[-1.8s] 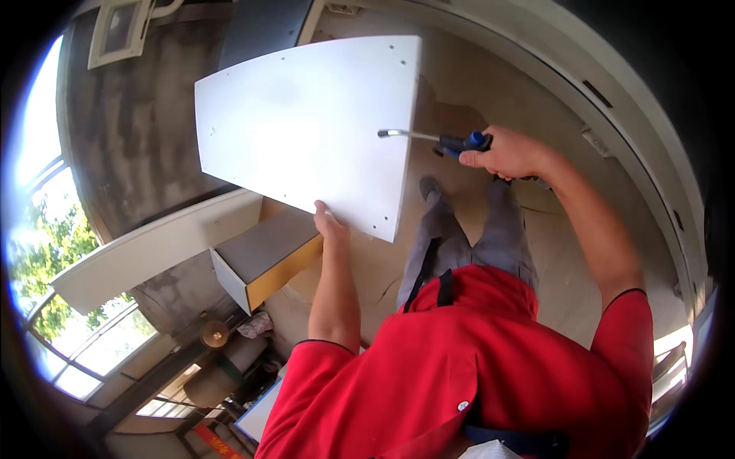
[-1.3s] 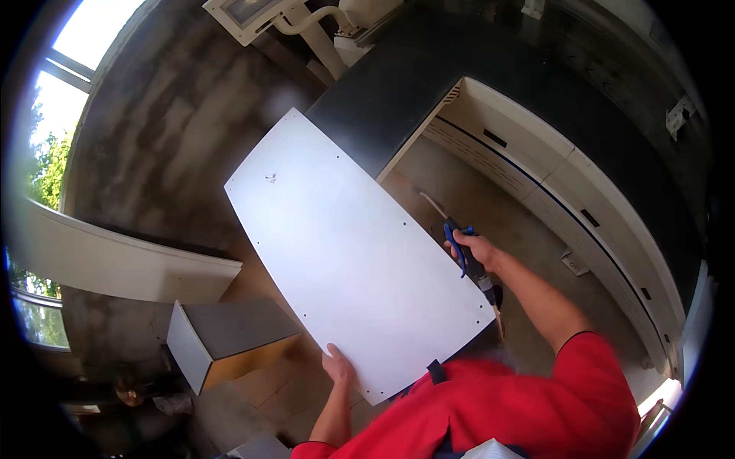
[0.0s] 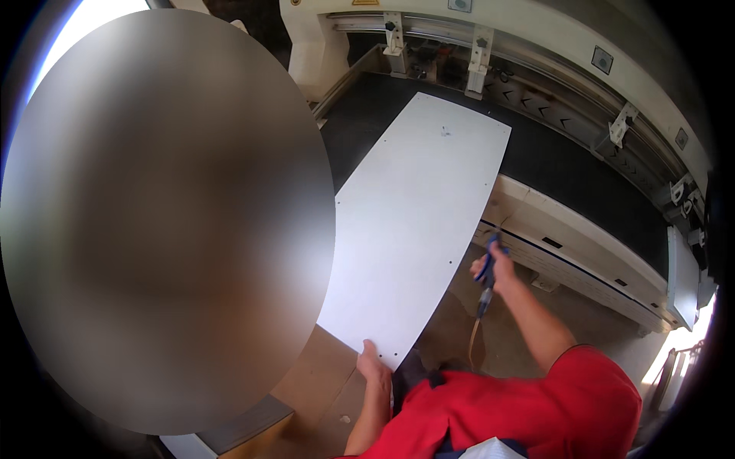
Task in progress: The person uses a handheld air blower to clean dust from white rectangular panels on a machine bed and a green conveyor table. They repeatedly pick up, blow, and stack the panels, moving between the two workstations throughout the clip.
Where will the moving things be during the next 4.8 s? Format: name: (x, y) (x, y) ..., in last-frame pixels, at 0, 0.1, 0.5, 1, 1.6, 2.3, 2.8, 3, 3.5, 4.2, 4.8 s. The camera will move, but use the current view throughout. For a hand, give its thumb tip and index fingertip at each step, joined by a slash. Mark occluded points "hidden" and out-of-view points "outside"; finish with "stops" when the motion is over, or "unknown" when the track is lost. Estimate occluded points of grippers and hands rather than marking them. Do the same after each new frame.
blue and black air blow gun: (491, 258) (529, 233) (466, 170) (461, 145) (473, 99) (390, 193) (305, 289) (275, 323) outside outside hidden
white drilled panel: (408, 218) (403, 216) (393, 187) (404, 163) (391, 178) (374, 221) (328, 257) hidden hidden hidden hidden
left hand: (366, 341)/(375, 337) (354, 345)/(362, 341) (351, 335)/(352, 334) (366, 303)/(368, 305) (373, 304)/(372, 303) (376, 277)/(377, 287) (379, 302)/(373, 306) (347, 391)/(350, 392) (417, 439)/(415, 435) outside unknown
right hand: (493, 245)/(486, 262) (526, 217)/(521, 234) (462, 182)/(476, 164) (457, 156)/(467, 138) (466, 103)/(470, 109) (428, 84)/(425, 97) (333, 221)/(345, 244) (276, 321)/(294, 331) outside outside outside

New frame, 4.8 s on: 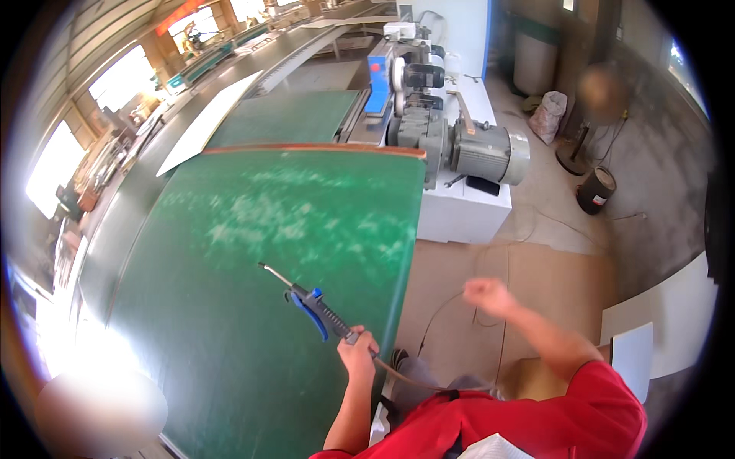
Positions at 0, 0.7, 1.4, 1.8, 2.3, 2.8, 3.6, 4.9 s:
blue and black air blow gun: (316, 308) (339, 213) (319, 188) (311, 184) (313, 183) (314, 199) (332, 180) (423, 155)
long wooden stick with hooked end: (464, 112) (471, 97) (340, 75) (322, 79) (299, 78) (297, 80) (382, 28) (486, 129)
large white panel: (207, 123) (207, 123) (207, 123) (207, 123) (269, 52) (279, 47) (314, 33) (314, 33)
left hand: (368, 333)/(362, 328) (389, 227)/(386, 227) (363, 188)/(360, 190) (356, 178)/(351, 181) (356, 177)/(351, 181) (359, 192)/(354, 196) (381, 183)/(376, 184) (462, 173)/(457, 172)
right hand: (466, 295)/(465, 292) (490, 147)/(490, 152) (391, 94)/(389, 94) (364, 88)/(365, 88) (325, 83)/(327, 85) (316, 82)/(317, 86) (410, 38)/(408, 40) (496, 139)/(497, 143)

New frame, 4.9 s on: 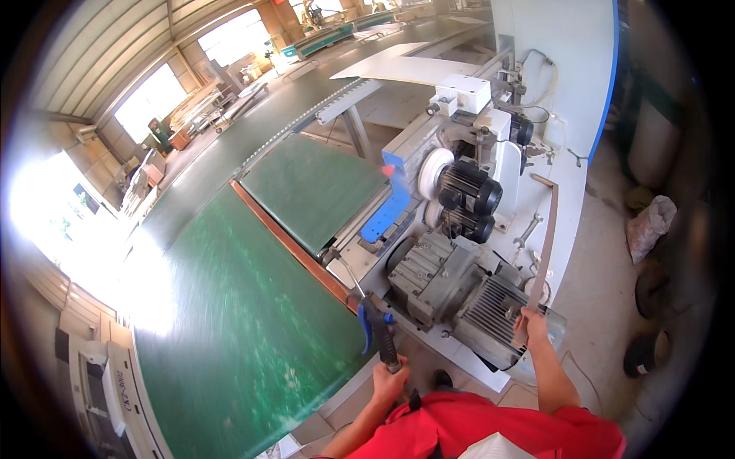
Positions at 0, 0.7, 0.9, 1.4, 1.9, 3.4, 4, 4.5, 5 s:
blue and black air blow gun: (374, 325) (371, 327) (344, 335) (300, 345) (283, 358) (302, 332) (313, 313) (331, 312) (306, 349)
large white panel: (408, 70) (408, 70) (408, 70) (408, 70) (408, 70) (408, 70) (408, 70) (319, 204) (295, 223)
left hand: (407, 368)/(404, 362) (398, 362)/(395, 352) (373, 360)/(368, 348) (323, 367)/(323, 357) (303, 373)/(305, 369) (327, 332)/(320, 326) (332, 315)/(329, 309) (346, 317)/(336, 306) (328, 350)/(313, 342)
right hand: (525, 306)/(523, 313) (496, 323)/(501, 320) (468, 332)/(472, 328) (402, 344)/(408, 339) (369, 355)/(376, 348) (338, 304)/(338, 300) (320, 192)/(324, 187) (373, 166)/(377, 156) (348, 192)/(350, 187)

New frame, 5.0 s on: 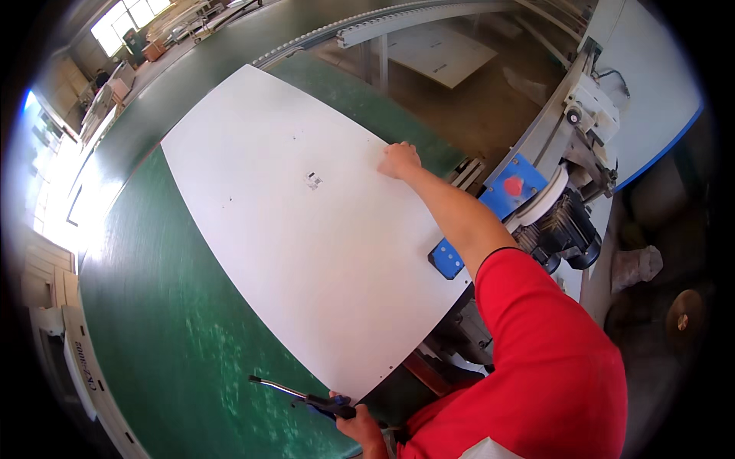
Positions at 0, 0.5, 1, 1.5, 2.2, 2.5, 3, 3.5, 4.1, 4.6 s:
blue and black air blow gun: (327, 405) (300, 447) outside outside outside outside hidden outside outside outside
large white panel: (312, 218) (237, 305) (174, 395) (132, 365) (92, 310) (92, 310) (92, 310) (92, 310) hidden hidden
left hand: (360, 407)/(335, 393) (321, 450)/(302, 442) outside outside outside outside unknown
right hand: (390, 165)/(391, 156) (337, 238)/(343, 219) (208, 369)/(208, 347) (201, 420)/(194, 404) outside outside unknown

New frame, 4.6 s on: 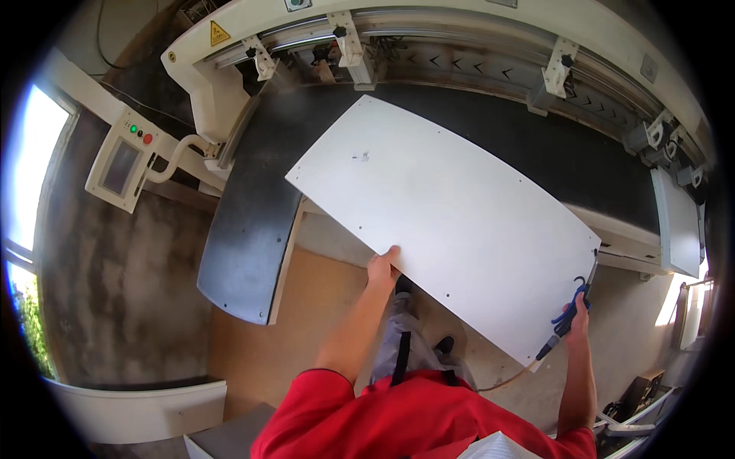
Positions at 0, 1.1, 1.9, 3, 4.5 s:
blue and black air blow gun: (572, 308) (566, 250) (549, 245) (551, 221) (619, 330)
white drilled panel: (442, 212) (424, 156) (424, 156) (421, 136) (473, 134)
sliding metal clamp with black knob: (350, 49) (357, 54) (386, 47) (395, 49) (395, 49)
left hand: (395, 247)/(392, 248) (348, 44)/(333, 45) (389, 66)/(368, 41) (396, 197)/(412, 162) (508, 39)/(516, 54)
right hand: (582, 292)/(572, 298) (565, 239)/(559, 247) (548, 235)/(541, 242) (552, 209)/(545, 214) (624, 321)/(613, 324)

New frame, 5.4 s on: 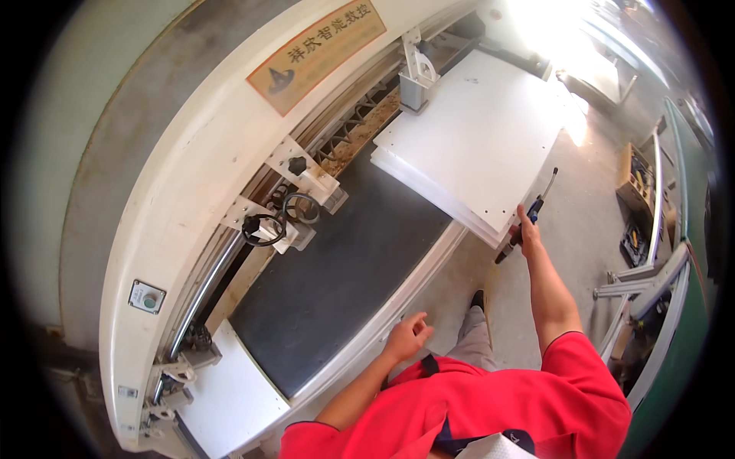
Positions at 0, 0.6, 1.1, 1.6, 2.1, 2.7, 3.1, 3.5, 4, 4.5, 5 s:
blue and black air blow gun: (527, 220) (554, 217) (559, 236) (562, 232) (565, 229) (563, 227) (577, 186) (572, 167) (576, 185) (565, 190) (557, 180)
stack of white panels: (477, 143) (494, 154) (494, 167) (490, 169) (490, 170) (500, 154) (511, 129) (507, 116) (509, 111) (511, 115) (506, 123)
left hand: (429, 325)/(424, 314) (450, 293)/(440, 288) (290, 305)/(283, 303) (146, 387)/(139, 388) (175, 402)/(172, 401) (448, 263)/(439, 267) (475, 202)/(478, 213) (473, 177)/(479, 193) (473, 183)/(452, 167) (459, 171)/(440, 147) (443, 168)/(429, 143)
right hand: (519, 206)/(520, 219) (538, 218)/(535, 218) (545, 219)/(535, 223) (548, 213)/(539, 214) (553, 227)/(549, 227) (551, 225)/(550, 228) (566, 189)/(564, 192) (561, 165)/(559, 170) (566, 183)/(563, 190) (553, 187)/(555, 195) (548, 176)/(548, 188)

